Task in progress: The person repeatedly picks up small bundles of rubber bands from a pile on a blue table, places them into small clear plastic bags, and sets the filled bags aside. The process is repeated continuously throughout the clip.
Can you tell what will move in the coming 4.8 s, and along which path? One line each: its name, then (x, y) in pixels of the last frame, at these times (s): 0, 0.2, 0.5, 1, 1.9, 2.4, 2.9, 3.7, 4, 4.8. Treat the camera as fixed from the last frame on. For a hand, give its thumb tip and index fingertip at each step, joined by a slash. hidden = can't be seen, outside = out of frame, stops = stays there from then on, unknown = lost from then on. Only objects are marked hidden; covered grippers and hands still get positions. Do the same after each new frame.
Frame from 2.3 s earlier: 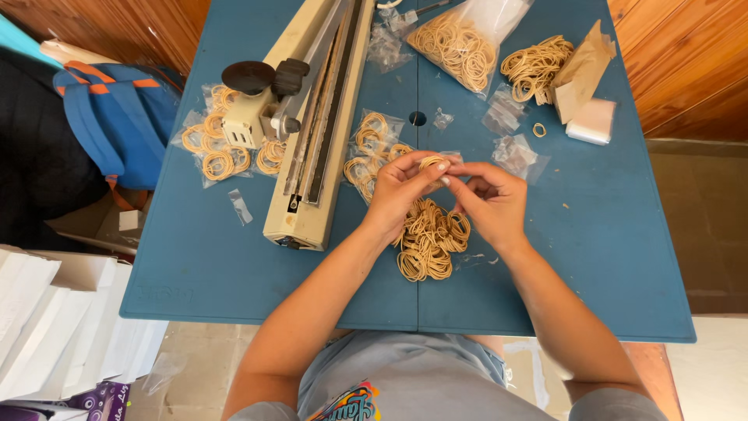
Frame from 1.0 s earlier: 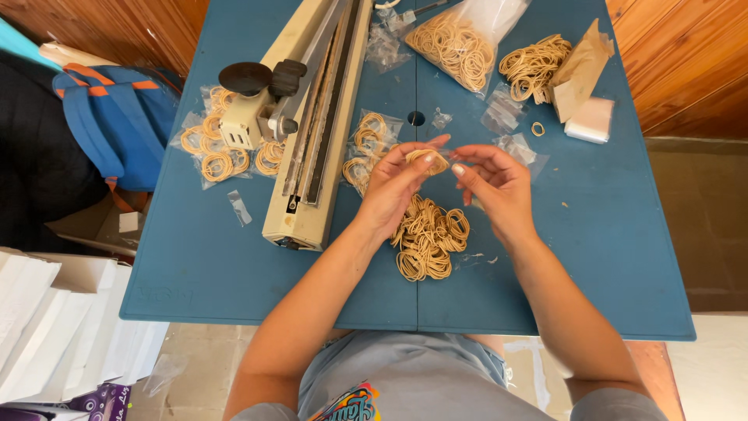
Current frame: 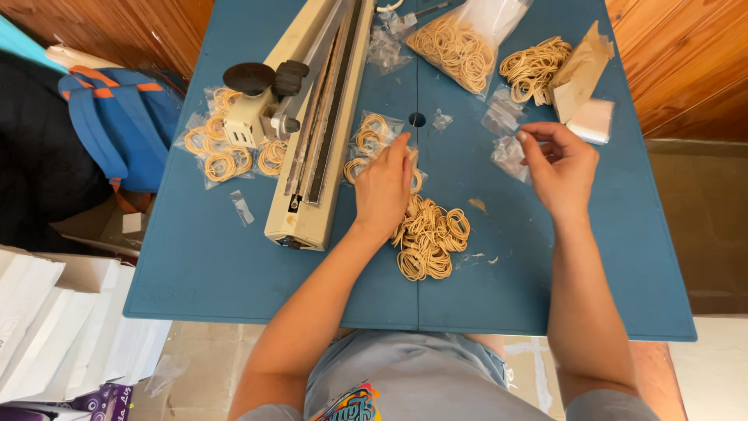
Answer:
small clear plastic bag: (510, 157) (510, 157) (510, 157) (510, 157) (510, 157) (452, 175) (427, 142) (441, 171) (439, 165) (452, 165)
small clear plastic bag: hidden hidden hidden (524, 149) (501, 154) (502, 153) (489, 150) (514, 152) stops
left hand: (403, 160)/(406, 136) (389, 170)/(395, 138) (381, 171)/(387, 145) (401, 164)/(398, 145) (446, 177)/(439, 149) (435, 173)/(443, 167) (413, 148)/(421, 137) (441, 164)/(439, 156) (438, 163)/(436, 160) (451, 178)/(453, 161)
right hand: (524, 135)/(526, 128) (538, 147)/(538, 137) (541, 162)/(556, 170) (547, 148)/(551, 141) (511, 139)/(515, 133) (454, 183)/(446, 167) (474, 170)/(468, 155) (505, 161)/(506, 138) (522, 129)/(532, 113) (455, 174)/(462, 166)

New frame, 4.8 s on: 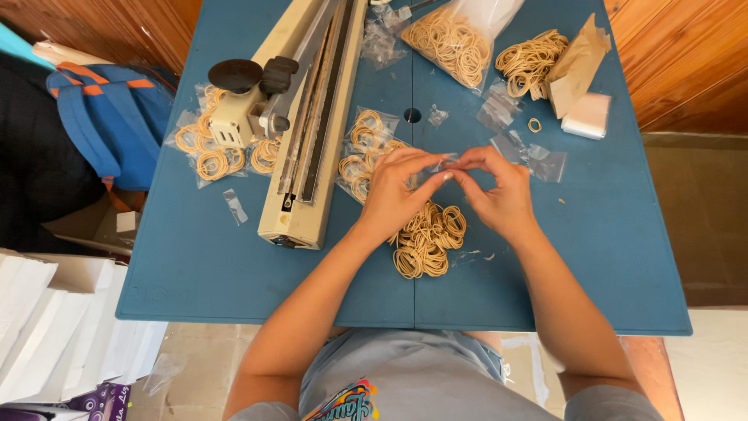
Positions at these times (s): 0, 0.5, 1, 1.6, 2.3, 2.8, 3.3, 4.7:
small clear plastic bag: (444, 164) (443, 165) (443, 163) (445, 180) (446, 194) (447, 178) (441, 171) (418, 167)
small bundle of tan rubber bands: (453, 222) (453, 222) (453, 222) (453, 222) (453, 222) (453, 222) (452, 219) (446, 174)
left hand: (446, 176)/(447, 159) (436, 167)/(437, 163) (434, 168)/(436, 164) (446, 187)/(454, 163) (431, 201)/(440, 172) (435, 189)/(433, 179) (435, 174)/(427, 174) (444, 169)/(428, 166)
right hand: (449, 171)/(456, 164) (449, 169)/(451, 169) (452, 171)/(448, 161) (456, 188)/(431, 179) (458, 203)/(426, 204) (458, 204)/(437, 190) (455, 221)/(446, 209) (448, 164)/(447, 158)

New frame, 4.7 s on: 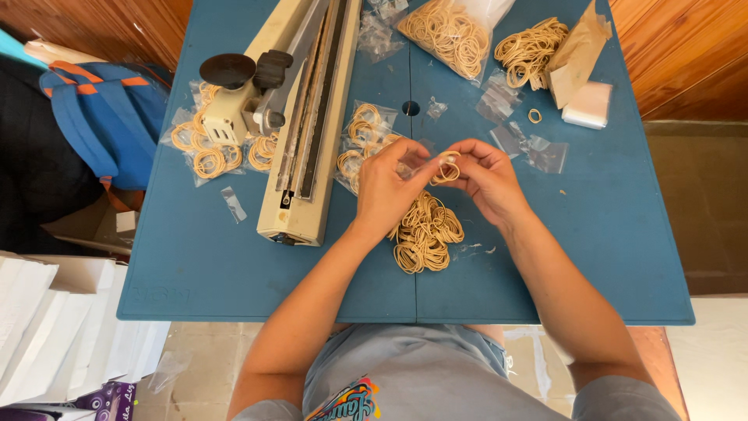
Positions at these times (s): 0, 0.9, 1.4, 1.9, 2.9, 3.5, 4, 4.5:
small clear plastic bag: (416, 161) (420, 173) (424, 179) (425, 180) (428, 182) (428, 183) (433, 191) (440, 188)
small bundle of tan rubber bands: (445, 167) (468, 157) (457, 167) (454, 168) (437, 177) (426, 178) (431, 190) (440, 190)
left hand: (444, 162)/(427, 160) (441, 185)/(436, 174) (443, 194)/(439, 179) (439, 196)/(436, 182) (442, 191)/(439, 180) (452, 196)/(455, 172) (455, 215)/(467, 171) (452, 197)/(457, 170)
right hand: (448, 157)/(446, 151) (469, 157)/(471, 141) (459, 167)/(453, 161) (457, 164)/(454, 155) (459, 177)/(459, 166) (453, 176)/(444, 171) (446, 185)/(444, 173) (454, 180)/(451, 171)

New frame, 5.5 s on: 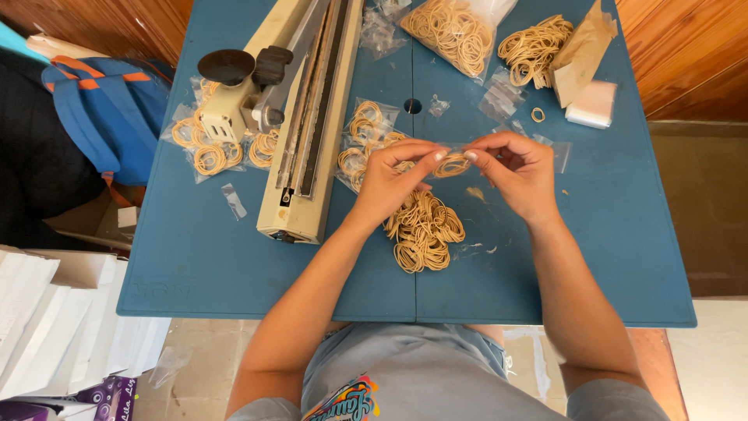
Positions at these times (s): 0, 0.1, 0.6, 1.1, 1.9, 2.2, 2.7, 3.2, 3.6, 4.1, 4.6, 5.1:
small clear plastic bag: (451, 161) (451, 162) (420, 150) (407, 170) (413, 170) (413, 170) (413, 170) (413, 170) (413, 170) hidden hidden hidden
small clear plastic bag: (557, 156) (557, 156) (557, 156) (557, 156) (557, 156) (557, 156) (473, 131) (432, 162) (426, 144) (426, 144) (426, 146) (438, 160)
small clear plastic bag: (509, 138) (509, 138) (509, 138) (509, 138) (498, 140) (506, 136) (475, 127) (435, 166) (447, 179) (555, 141) (520, 135) (520, 135)
small bundle of tan rubber bands: (451, 164) (451, 163) (422, 151) (407, 170) (413, 170) (413, 170) (413, 170) (413, 170) (413, 170) hidden hidden hidden
left hand: (445, 158)/(448, 147) (447, 166)/(444, 149) (411, 151)/(415, 145) (392, 153)/(383, 157) (399, 154)/(395, 140) (400, 152)/(396, 140) (430, 158)/(420, 139) (439, 164)/(437, 151) (424, 148)/(420, 140) (425, 152)/(421, 145) (427, 151)/(425, 147) (435, 163)/(434, 155)
right hand: (467, 153)/(472, 149) (460, 159)/(466, 153) (535, 116)/(533, 113) (522, 143)/(526, 137) (497, 150)/(506, 149) (501, 147)/(513, 145) (501, 123)/(498, 125) (448, 159)/(446, 146) (457, 165)/(455, 154) (564, 131)/(568, 125) (572, 109)/(578, 101) (447, 160)/(457, 149)

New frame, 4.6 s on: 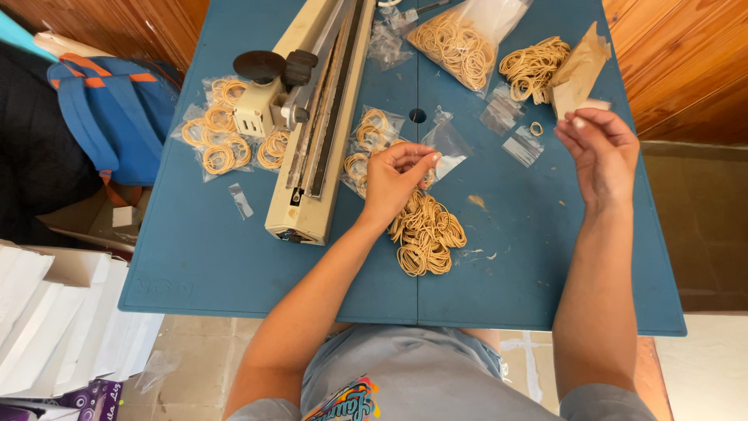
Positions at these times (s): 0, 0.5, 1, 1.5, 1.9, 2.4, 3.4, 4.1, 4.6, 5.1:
small clear plastic bag: (444, 149) (450, 164) (455, 155) (446, 165) (449, 162) (439, 178) hidden (437, 167) (435, 166) (429, 165)
small bundle of tan rubber bands: hidden hidden hidden hidden (456, 232) (456, 232) (456, 232) (452, 229) (448, 202) (439, 185)
left hand: (437, 156)/(436, 152) (445, 168)/(444, 161) (444, 168)/(445, 161) (452, 172)/(445, 151) (445, 169)/(446, 158) (450, 188)/(460, 156) (443, 200)/(458, 174) (443, 171)/(446, 159) (441, 167)/(444, 156) (437, 164)/(436, 153)
right hand: (575, 122)/(580, 114) (455, 166)/(465, 156) (468, 153)/(476, 142) (454, 158)/(455, 148) (454, 168)/(455, 157) (449, 178)/(432, 173) (434, 201)/(425, 208) (459, 244)/(462, 234) (453, 201)/(449, 191) (438, 184)/(435, 170)

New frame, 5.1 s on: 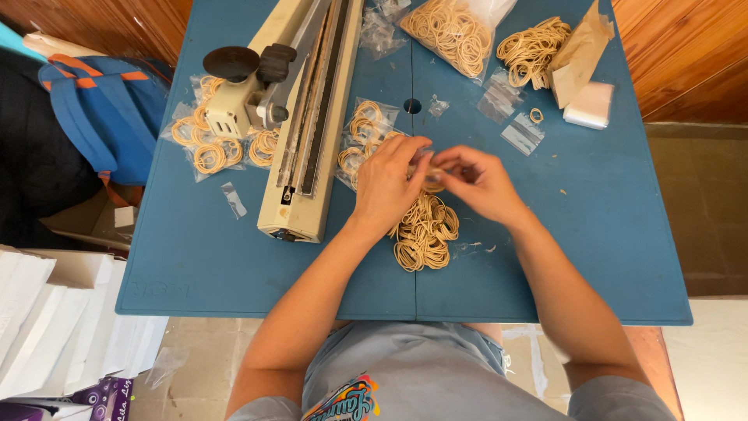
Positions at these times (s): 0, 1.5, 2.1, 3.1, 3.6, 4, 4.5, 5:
small bundle of tan rubber bands: (434, 178) (462, 159) (460, 160) (465, 162) (464, 165) (458, 168) (460, 157) (461, 159)
left hand: (430, 156)/(429, 145) (448, 172)/(446, 162) (451, 168)/(448, 161) (440, 173)/(440, 160) (449, 164)/(446, 146) (444, 155)/(442, 149) (443, 157)/(444, 152) (452, 168)/(452, 157)
right hand: (433, 177)/(429, 162) (475, 152)/(462, 139) (468, 148)/(463, 137) (453, 163)/(456, 150) (447, 160)/(450, 148) (443, 172)/(446, 145) (459, 146)/(454, 139) (457, 150)/(452, 142)

